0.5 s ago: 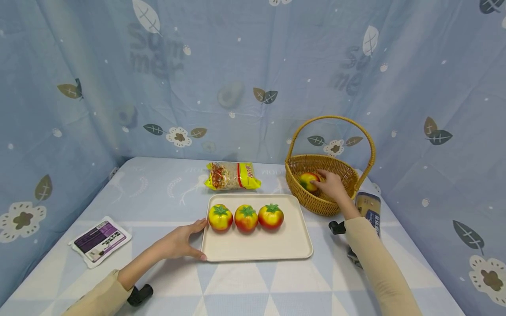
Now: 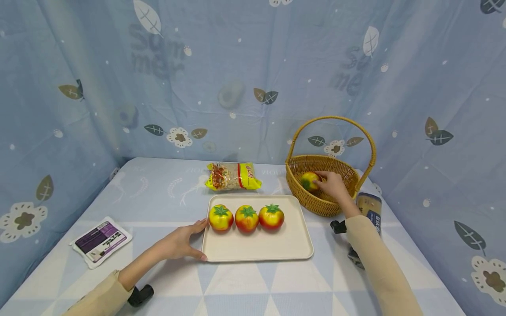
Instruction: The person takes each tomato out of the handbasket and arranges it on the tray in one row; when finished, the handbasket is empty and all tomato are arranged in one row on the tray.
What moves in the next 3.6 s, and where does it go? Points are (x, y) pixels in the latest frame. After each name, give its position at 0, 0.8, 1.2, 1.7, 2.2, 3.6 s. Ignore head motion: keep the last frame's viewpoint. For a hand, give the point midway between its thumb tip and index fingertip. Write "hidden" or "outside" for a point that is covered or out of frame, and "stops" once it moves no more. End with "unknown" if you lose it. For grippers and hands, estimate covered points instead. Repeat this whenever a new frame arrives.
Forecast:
yellow-red tomato: (309, 181) (312, 179) (313, 177) (312, 178) (314, 178) (298, 212)
right hand: (312, 177) (314, 178) (316, 177) (315, 179) (318, 181) (302, 211)

